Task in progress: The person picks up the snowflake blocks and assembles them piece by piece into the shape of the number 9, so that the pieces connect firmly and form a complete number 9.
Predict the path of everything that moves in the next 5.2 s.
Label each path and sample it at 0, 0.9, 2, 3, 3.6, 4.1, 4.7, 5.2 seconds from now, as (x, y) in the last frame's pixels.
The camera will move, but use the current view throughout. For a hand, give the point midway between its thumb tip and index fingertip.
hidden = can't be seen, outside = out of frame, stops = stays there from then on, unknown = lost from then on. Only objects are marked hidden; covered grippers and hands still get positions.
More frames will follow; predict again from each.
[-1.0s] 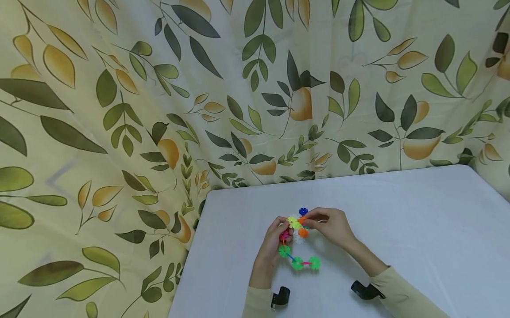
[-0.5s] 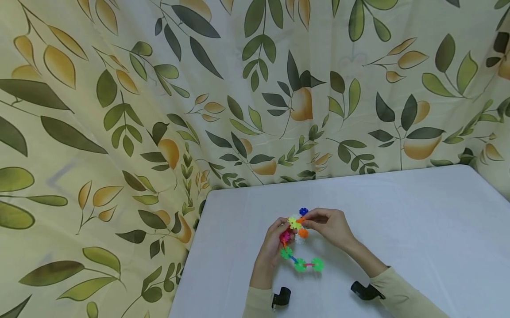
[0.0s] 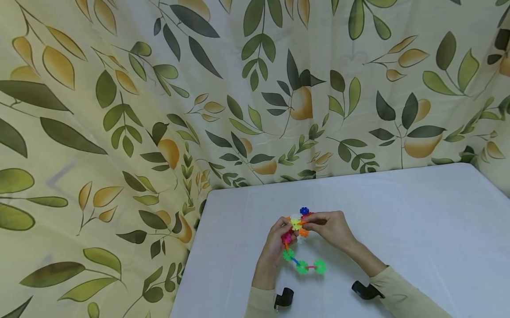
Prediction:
orange snowflake block: (304, 232) (304, 231) (302, 220) (302, 222) (303, 222) (299, 221) (297, 218) (297, 217)
right hand: (311, 225) (311, 232) (313, 222) (313, 223) (315, 216) (324, 216) (322, 217) (315, 218)

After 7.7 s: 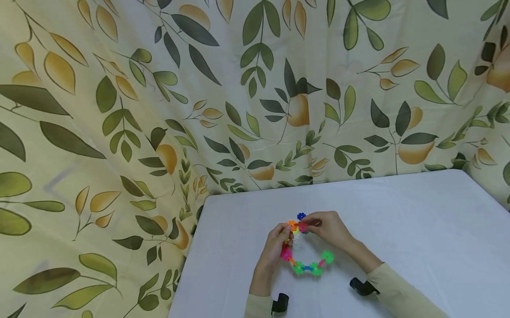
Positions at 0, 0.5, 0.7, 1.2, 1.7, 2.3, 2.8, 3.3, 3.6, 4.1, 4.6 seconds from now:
orange snowflake block: (292, 225) (289, 225) (288, 227) (286, 226) stops

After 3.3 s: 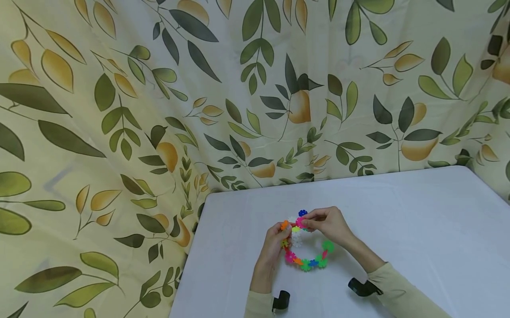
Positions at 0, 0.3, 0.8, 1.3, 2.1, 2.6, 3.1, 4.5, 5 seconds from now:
orange snowflake block: (284, 225) (284, 226) (285, 226) (285, 225) (283, 228) (285, 235) (282, 236) (284, 240) (283, 241)
pink snowflake block: (300, 223) (301, 222) (301, 223) (300, 224) (294, 220) (291, 221) stops
blue snowflake block: (303, 213) (303, 213) (303, 213) (303, 213) (303, 213) (305, 218) (310, 221) (298, 220) (296, 221)

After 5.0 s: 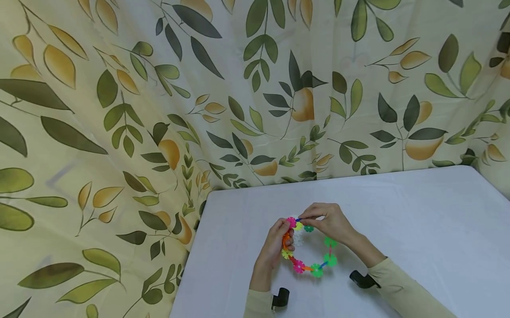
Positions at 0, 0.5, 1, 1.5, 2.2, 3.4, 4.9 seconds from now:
right hand: (310, 221) (310, 221) (309, 222) (318, 206) (315, 222) (314, 217) (323, 212)

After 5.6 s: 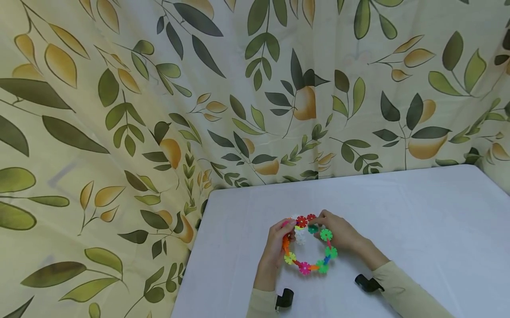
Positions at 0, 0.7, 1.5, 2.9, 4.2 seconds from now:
multicolored snowflake block chain: (305, 268) (309, 267) (313, 269) (319, 272) (313, 274)
dark green snowflake block: (313, 228) (309, 223) (305, 217) (308, 218) (305, 221)
right hand: (321, 231) (320, 224) stops

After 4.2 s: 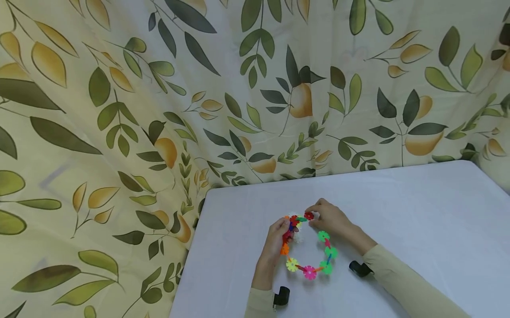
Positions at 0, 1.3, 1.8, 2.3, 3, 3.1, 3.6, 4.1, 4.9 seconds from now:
multicolored snowflake block chain: (310, 272) (312, 267) (307, 265) (308, 265) (312, 263) (315, 262) (320, 273) (316, 260) (308, 262)
red snowflake block: (294, 220) (289, 220) (284, 218) (286, 219) (290, 217) (291, 217) (297, 223) hidden hidden
dark green snowflake block: (302, 219) (297, 217) (291, 216) (292, 218) (297, 216) (297, 216) (301, 218) (285, 217) hidden
red snowflake block: (309, 216) (306, 216) (300, 216) (300, 217) (304, 217) (305, 216) (309, 218) (291, 212) (283, 215)
left hand: (302, 222) (298, 219) (293, 218) (295, 219) (300, 218) (301, 217) (307, 219) (293, 217) (290, 218)
right hand: (317, 218) (316, 214) (310, 213) (310, 214) (312, 213) (313, 213) (316, 211) (317, 206) (307, 216)

